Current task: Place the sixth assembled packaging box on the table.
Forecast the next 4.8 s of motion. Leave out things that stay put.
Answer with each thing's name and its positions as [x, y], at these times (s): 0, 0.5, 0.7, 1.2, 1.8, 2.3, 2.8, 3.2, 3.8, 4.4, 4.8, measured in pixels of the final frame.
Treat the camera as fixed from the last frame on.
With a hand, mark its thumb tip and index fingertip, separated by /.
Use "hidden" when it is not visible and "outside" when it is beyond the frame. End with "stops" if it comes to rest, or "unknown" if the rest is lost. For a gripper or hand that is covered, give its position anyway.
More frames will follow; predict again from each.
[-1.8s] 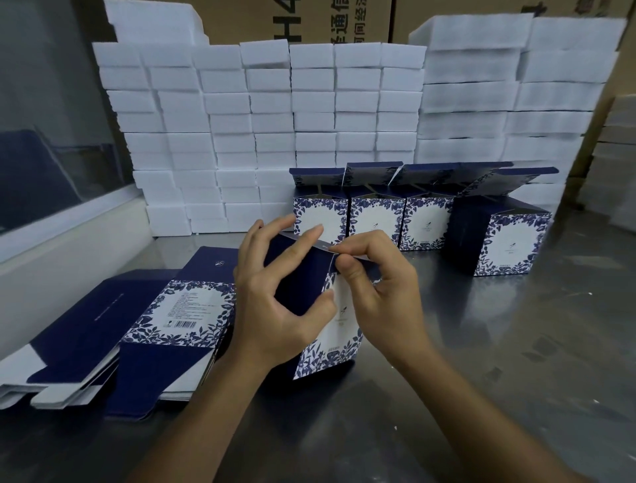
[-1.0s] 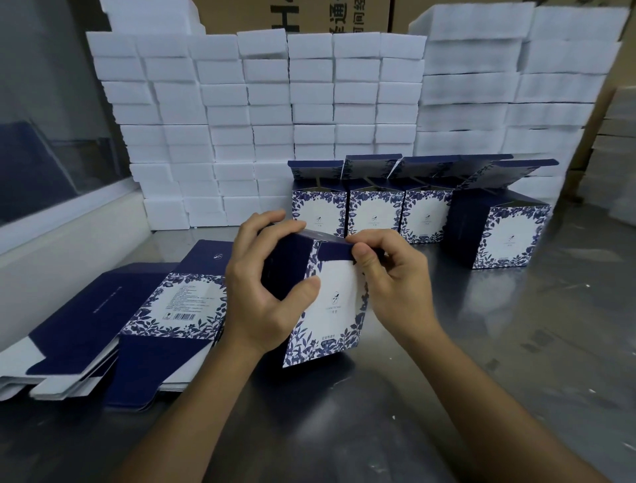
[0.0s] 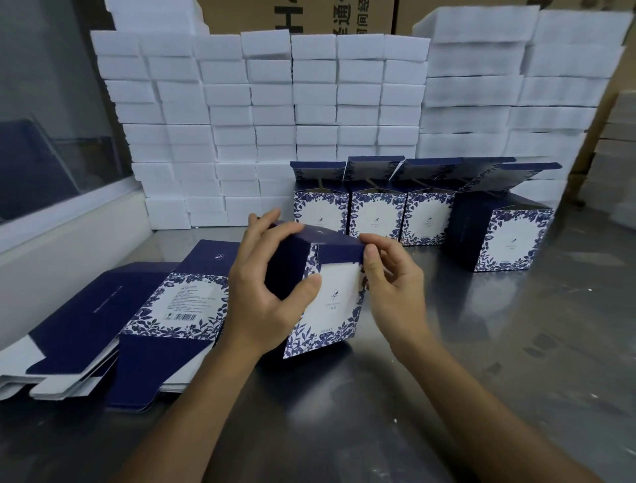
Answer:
navy and white floral packaging box: [315, 291] [371, 265] [391, 263] [435, 239] [450, 232] stops
navy and white floral packaging box: [141, 313] [141, 313] [141, 313] [141, 313] [141, 313] [141, 313] [141, 313] [147, 307] [197, 276] [313, 282] [338, 286]
left hand: [313, 273]/[303, 228] [323, 319]/[337, 259] [340, 323]/[351, 275] [328, 308]/[335, 303] [314, 300]/[324, 296] [314, 301]/[324, 298] [252, 295]/[219, 274] [232, 284]/[205, 290] [266, 289]/[280, 238] [321, 280]/[323, 274] [249, 304]/[287, 258]
right hand: [367, 248]/[359, 240] [330, 283]/[407, 223] [350, 274]/[422, 223] [400, 247]/[461, 215] [425, 242]/[462, 234] [425, 254]/[428, 257] [406, 274]/[402, 277] [401, 275]/[400, 278] [360, 272]/[359, 280] [388, 268]/[376, 274] [413, 265]/[407, 274]

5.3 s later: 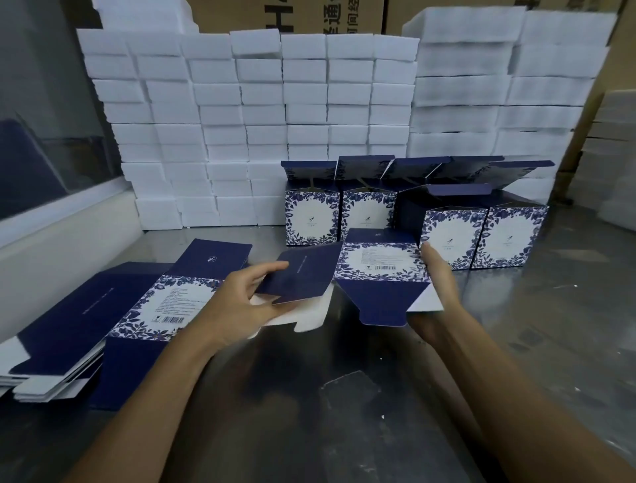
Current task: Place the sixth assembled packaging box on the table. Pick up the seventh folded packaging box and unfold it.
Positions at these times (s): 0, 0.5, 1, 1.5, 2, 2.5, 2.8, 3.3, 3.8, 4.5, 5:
navy and white floral packaging box: [340, 272] [308, 269] [299, 259] [290, 246] [287, 243] [316, 240] [312, 240] [313, 233] [313, 237] [318, 243] [313, 246]
left hand: [291, 304]/[292, 266] [259, 242]/[272, 272] [267, 241]/[285, 234] [232, 225]/[260, 245] [224, 227]/[237, 269] [258, 239]/[265, 254] [273, 250]/[272, 283] [286, 260]/[294, 267] [290, 260]/[295, 268] [289, 266]/[294, 274] [283, 265]/[283, 274]
right hand: [414, 242]/[390, 253] [342, 260]/[358, 212] [286, 337]/[309, 247] [338, 258]/[341, 238] [371, 275]/[339, 252] [345, 260]/[356, 235] [338, 264]/[361, 238] [311, 275]/[313, 310] [329, 262]/[342, 303] [358, 262]/[364, 298] [371, 256]/[379, 294]

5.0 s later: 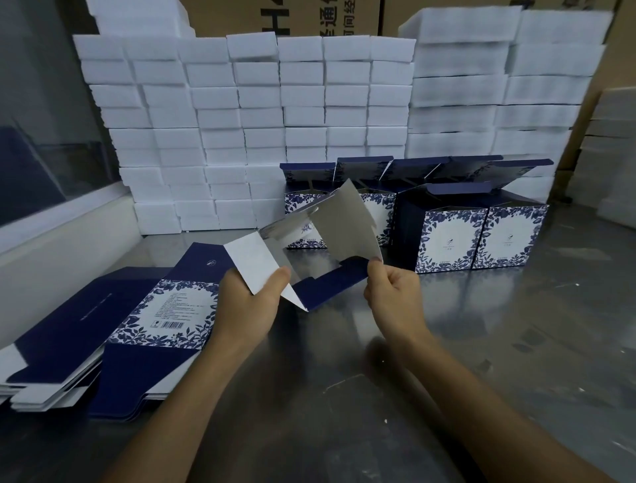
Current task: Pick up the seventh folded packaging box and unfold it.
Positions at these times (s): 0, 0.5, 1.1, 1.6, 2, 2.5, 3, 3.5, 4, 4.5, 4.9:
navy and white floral packaging box: [313, 249] [314, 254] [313, 271] [318, 279] [310, 278] [300, 268] [292, 262] [320, 281] [332, 282] [324, 288] [334, 281]
left hand: [283, 268]/[283, 277] [277, 265]/[274, 232] [283, 241]/[281, 249] [294, 247]/[288, 253] [274, 236]/[267, 256] [252, 230]/[251, 258] [236, 227]/[237, 253] [296, 245]/[289, 252] [294, 254]/[290, 264] [276, 248]/[267, 276] [295, 263]/[278, 292]
right hand: [371, 258]/[380, 297] [371, 255]/[364, 224] [345, 258]/[352, 241] [364, 248]/[371, 265] [353, 255]/[358, 270] [352, 254]/[353, 246] [354, 257]/[350, 236] [346, 244]/[344, 225] [366, 234]/[354, 238] [355, 236]/[341, 245] [370, 229]/[363, 257]

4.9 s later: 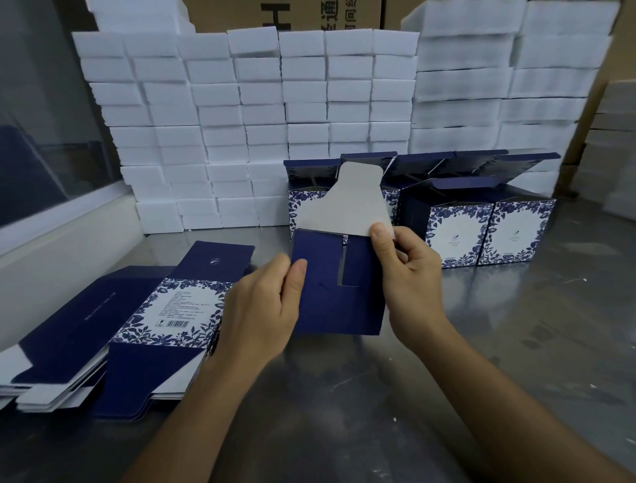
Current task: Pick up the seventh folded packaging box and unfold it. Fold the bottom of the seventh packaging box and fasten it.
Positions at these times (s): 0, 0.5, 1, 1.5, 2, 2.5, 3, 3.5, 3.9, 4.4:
navy and white floral packaging box: [340, 278] [346, 272] [349, 264] [340, 263] [327, 272] [332, 269] [332, 267] [325, 267] stops
left hand: [301, 260]/[284, 290] [307, 269]/[289, 294] [310, 275]/[294, 296] [312, 270]/[283, 301] [298, 259]/[281, 291] [304, 259]/[309, 240] [302, 261]/[310, 254] [290, 255]/[298, 248] [285, 252]/[292, 247] [283, 250]/[289, 243]
right hand: [376, 225]/[369, 254] [388, 221]/[381, 247] [405, 219]/[394, 242] [391, 226]/[383, 239] [360, 243]/[357, 241] [330, 256]/[327, 239] [321, 260]/[319, 251] [332, 256]/[328, 248] [341, 253]/[339, 247] [357, 244]/[358, 242]

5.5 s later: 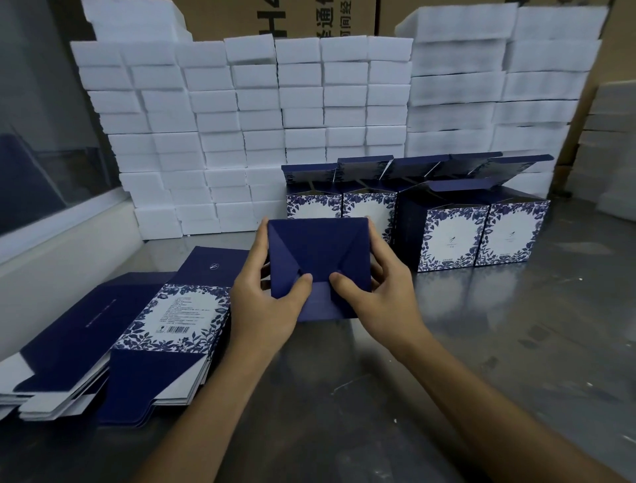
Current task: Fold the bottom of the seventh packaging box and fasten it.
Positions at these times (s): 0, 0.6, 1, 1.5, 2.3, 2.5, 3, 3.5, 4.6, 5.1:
navy and white floral packaging box: [319, 269] [319, 269] [323, 258] [319, 243] [332, 263] [335, 252] [323, 244] [322, 244] [333, 250] [339, 254]
left hand: [308, 275]/[267, 216] [309, 272]/[272, 222] [288, 251]/[282, 222] [285, 250]/[262, 249] [329, 291]/[294, 272] [343, 311]/[282, 232] [313, 299]/[256, 223] [312, 304]/[266, 225] [327, 311]/[281, 224] [338, 314]/[283, 224]
right hand: [335, 276]/[363, 217] [332, 273]/[363, 219] [360, 243]/[366, 236] [371, 277]/[368, 249] [364, 252]/[346, 250] [366, 256]/[358, 252] [333, 263]/[324, 296] [336, 270]/[347, 303] [372, 267]/[384, 291] [393, 249]/[391, 278]

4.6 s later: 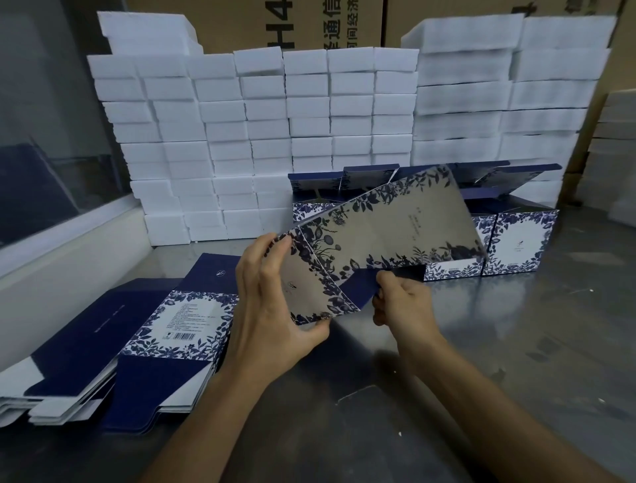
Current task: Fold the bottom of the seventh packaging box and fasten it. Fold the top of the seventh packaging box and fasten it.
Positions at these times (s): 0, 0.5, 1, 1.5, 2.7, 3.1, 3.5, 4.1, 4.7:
navy and white floral packaging box: [338, 259] [344, 263] [343, 258] [325, 277] [322, 285] [321, 290] [326, 308] [337, 292] [339, 323]
left hand: [332, 320]/[286, 234] [343, 323]/[289, 234] [291, 249]/[303, 247] [311, 276]/[275, 254] [270, 261]/[263, 297] [259, 263]/[250, 296] [258, 250]/[262, 245] [296, 264]/[280, 249] [297, 289]/[321, 284]
right hand: [377, 277]/[389, 301] [398, 259]/[396, 288] [388, 240]/[363, 239] [366, 250]/[351, 262] [373, 247]/[343, 257] [371, 246]/[345, 260] [386, 236]/[352, 269] [374, 245]/[351, 261] [432, 238]/[397, 254]

